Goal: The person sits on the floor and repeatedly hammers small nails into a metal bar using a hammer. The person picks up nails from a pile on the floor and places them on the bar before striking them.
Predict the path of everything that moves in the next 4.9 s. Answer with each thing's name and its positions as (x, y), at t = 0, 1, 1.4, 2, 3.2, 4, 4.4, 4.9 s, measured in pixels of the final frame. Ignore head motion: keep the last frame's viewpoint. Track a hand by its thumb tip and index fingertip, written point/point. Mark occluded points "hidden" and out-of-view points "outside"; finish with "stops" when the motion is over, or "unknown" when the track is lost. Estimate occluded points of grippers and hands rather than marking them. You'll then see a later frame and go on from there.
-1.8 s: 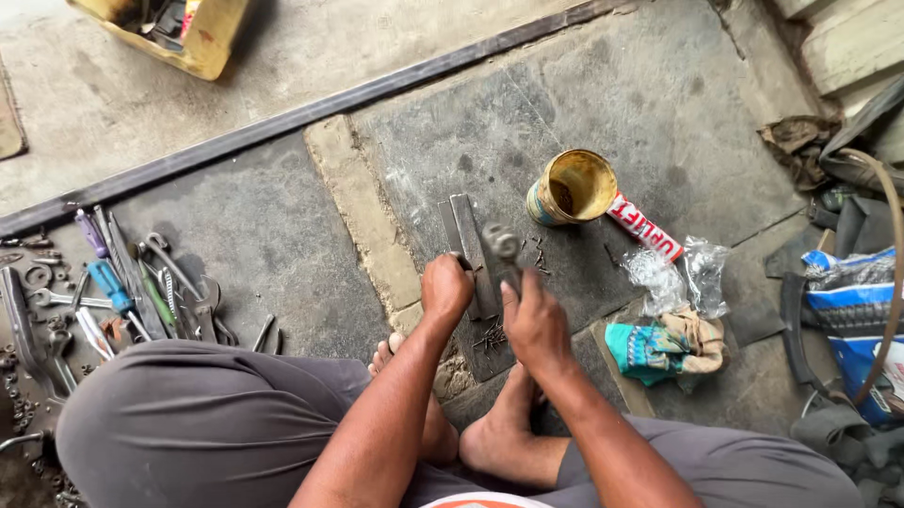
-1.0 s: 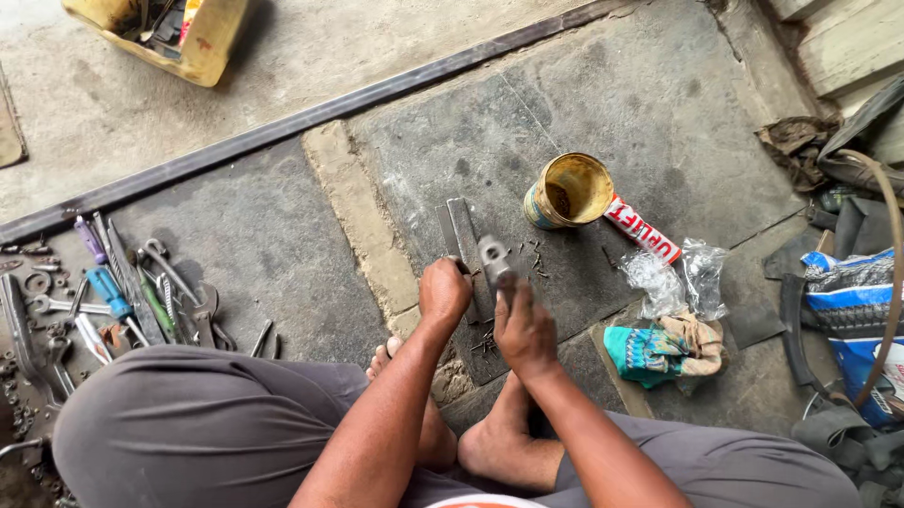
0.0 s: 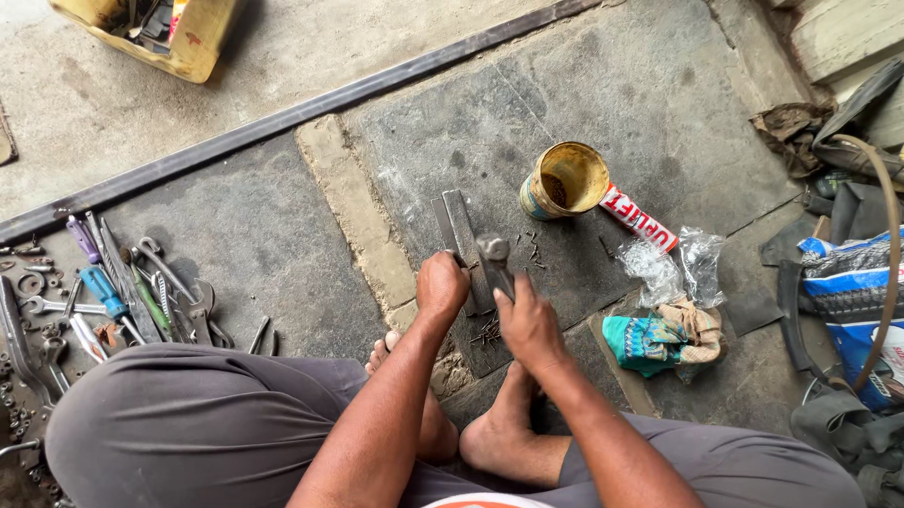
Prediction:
small steel hammer: (510, 296) (589, 341) (595, 319) stops
left hand: (460, 270)/(460, 268) (473, 272)/(472, 268) (499, 286)/(492, 280) (472, 314)/(465, 317) (463, 318)/(456, 308) (459, 308)/(448, 298) (454, 299)/(447, 297) (461, 291)/(448, 291)
right hand: (502, 291)/(515, 283) (578, 307)/(588, 308) (511, 286)/(509, 279) (577, 205)/(580, 210) (494, 253)/(497, 259) (561, 210)/(565, 208) (557, 239)/(557, 233) (539, 253)/(546, 244)

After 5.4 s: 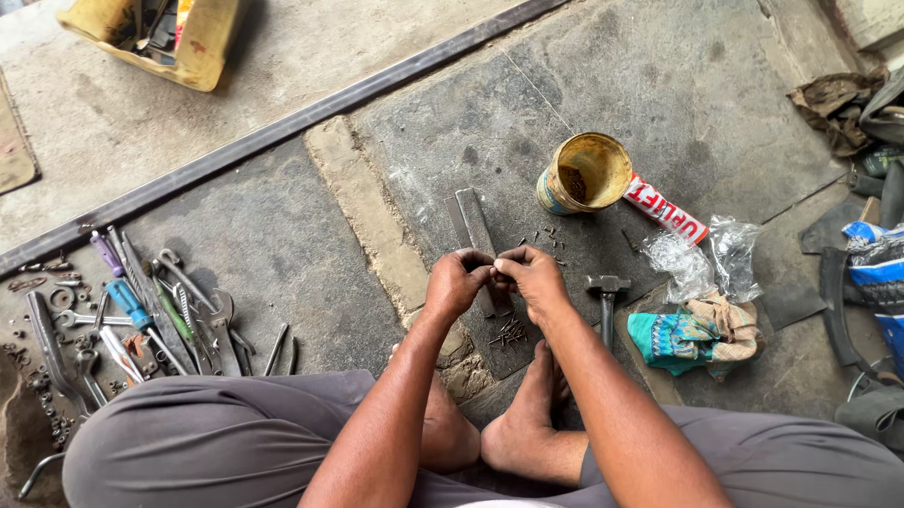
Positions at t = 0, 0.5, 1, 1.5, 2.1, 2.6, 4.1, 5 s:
small steel hammer: (607, 323) (600, 339) (572, 326) (488, 318) (490, 314) (491, 308) (513, 315) (612, 343)
left hand: (492, 271)/(489, 266) (480, 274)/(478, 270) (472, 274)/(471, 268) stops
right hand: (499, 261)/(501, 258) (593, 308)/(625, 305) (567, 287)/(583, 290) (500, 302)/(518, 285) (500, 304)/(516, 284) (500, 298)/(515, 289) (510, 292)/(521, 289) (596, 310)/(607, 323)

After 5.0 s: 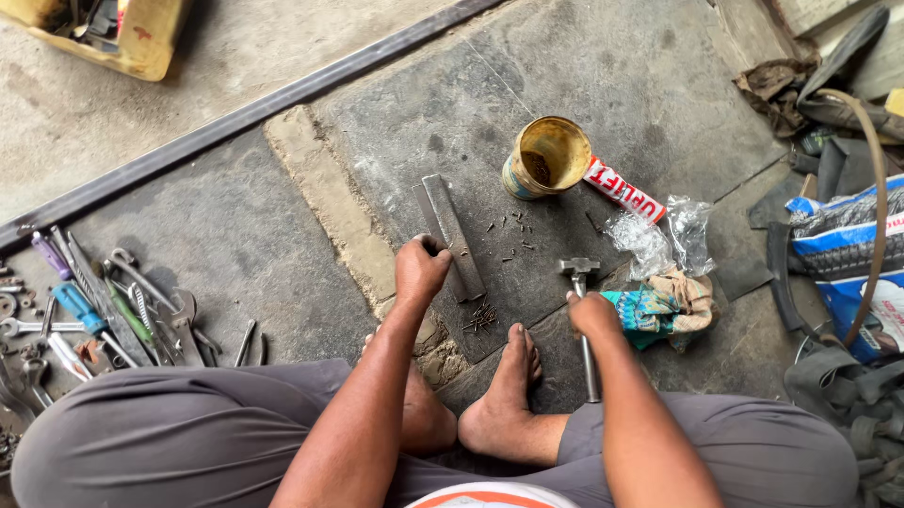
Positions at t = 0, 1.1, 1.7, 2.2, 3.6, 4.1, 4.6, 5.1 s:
small steel hammer: (585, 322) (587, 296) stops
left hand: (444, 256)/(441, 254) (447, 241)/(444, 241) (451, 240)/(445, 240) (448, 245)/(443, 244) (482, 255)/(477, 251) (491, 320)/(477, 331) (500, 302)/(497, 309) (483, 266)/(485, 277)
right hand: (569, 293)/(580, 305) (525, 205)/(533, 204) (477, 251)/(489, 225) (475, 245)/(482, 246) (488, 235)/(487, 242) (552, 144)/(581, 145) (545, 248)/(549, 238) (526, 246)/(531, 236)

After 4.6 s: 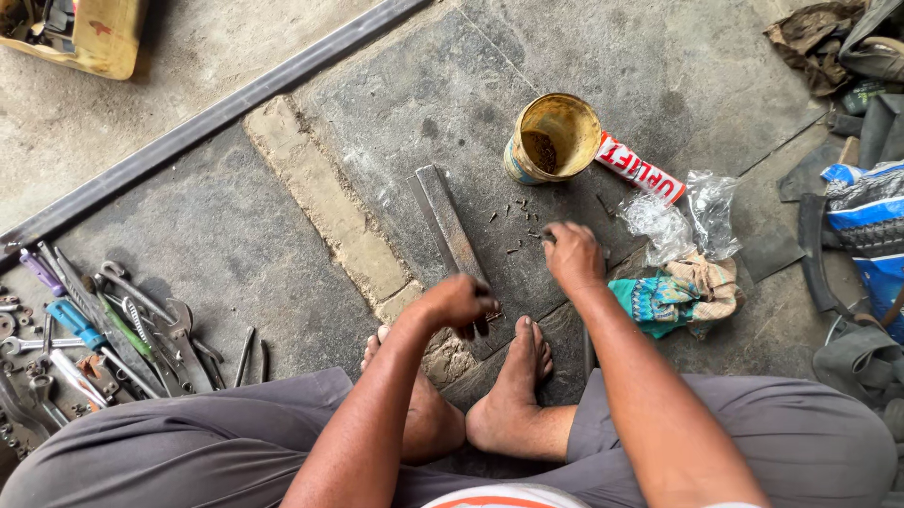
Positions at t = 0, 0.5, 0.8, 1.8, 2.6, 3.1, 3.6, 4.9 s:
small steel hammer: (588, 344) (588, 344) (588, 344) (588, 344) (585, 316) (524, 310) (497, 305) (460, 305)
left hand: (494, 304)/(492, 310) (476, 267)/(479, 277) (474, 259)/(473, 266) (442, 257)/(446, 253) (451, 261)/(448, 258) (439, 252)/(430, 248) (439, 251)/(432, 243) (427, 239)/(439, 247)
right hand: (544, 241)/(549, 230) (525, 238)/(530, 227) (502, 215)/(499, 208) (460, 257)/(453, 242) (574, 293)/(595, 289) (508, 284)/(523, 271) (487, 292)/(501, 274) (465, 295)/(480, 280)

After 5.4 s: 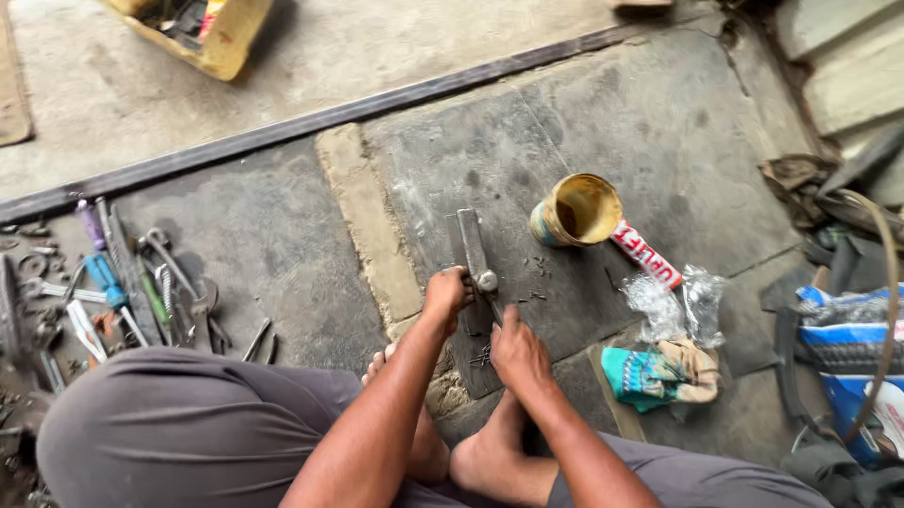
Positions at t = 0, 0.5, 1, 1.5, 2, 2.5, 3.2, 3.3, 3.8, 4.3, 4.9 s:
small steel hammer: (501, 319) (520, 311) (530, 301) (524, 339) (592, 360) (593, 340) stops
left hand: (461, 271)/(473, 274) (464, 270)/(471, 278) (463, 271)/(469, 279) (466, 281)/(472, 288) (477, 287)/(476, 282) (481, 285)/(477, 283) (479, 286)/(481, 299) (472, 303)/(466, 320) (462, 292)/(468, 289) stops
right hand: (496, 333)/(514, 313) (503, 315)/(516, 304) (516, 315)/(530, 301) (507, 320)/(522, 318) (576, 334)/(577, 343) (547, 303)/(557, 289) (499, 296)/(501, 289) (506, 291)/(510, 284) (490, 291)/(491, 275) (501, 281)/(498, 272) (592, 198)/(597, 198)

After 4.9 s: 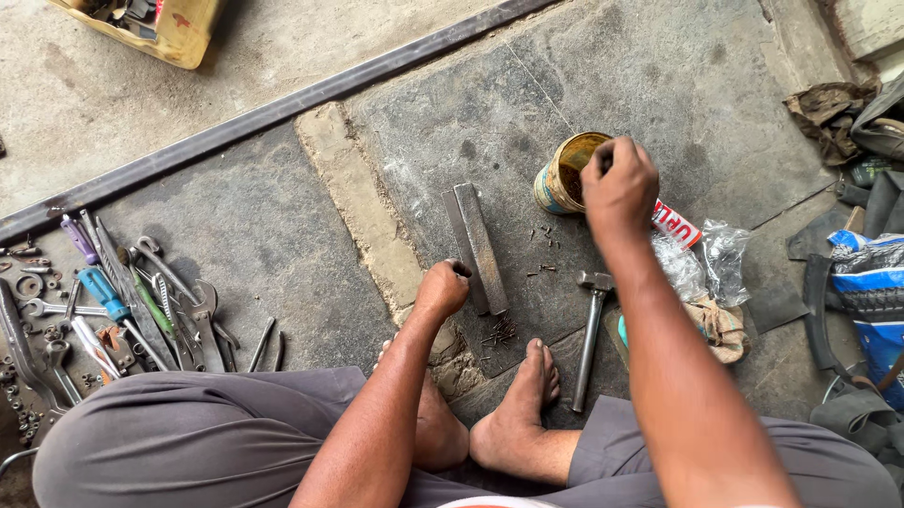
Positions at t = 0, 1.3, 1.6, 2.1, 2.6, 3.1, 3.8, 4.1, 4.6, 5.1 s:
open yellow tin can: (573, 174) (573, 174) (573, 174) (589, 174) (622, 143) stops
left hand: (462, 280)/(469, 276) (463, 283)/(468, 278) (458, 281)/(465, 280) (456, 281)/(460, 280) (458, 282)/(452, 273) (447, 285)/(445, 282) stops
right hand: (593, 164)/(599, 163) (496, 256)/(501, 261) (544, 213)/(546, 218) (555, 202)/(579, 199) (568, 168)/(571, 174) (528, 181)/(535, 179) (533, 179)/(540, 177) (539, 188)/(543, 184) (538, 169)/(546, 168) (573, 159)/(573, 154)

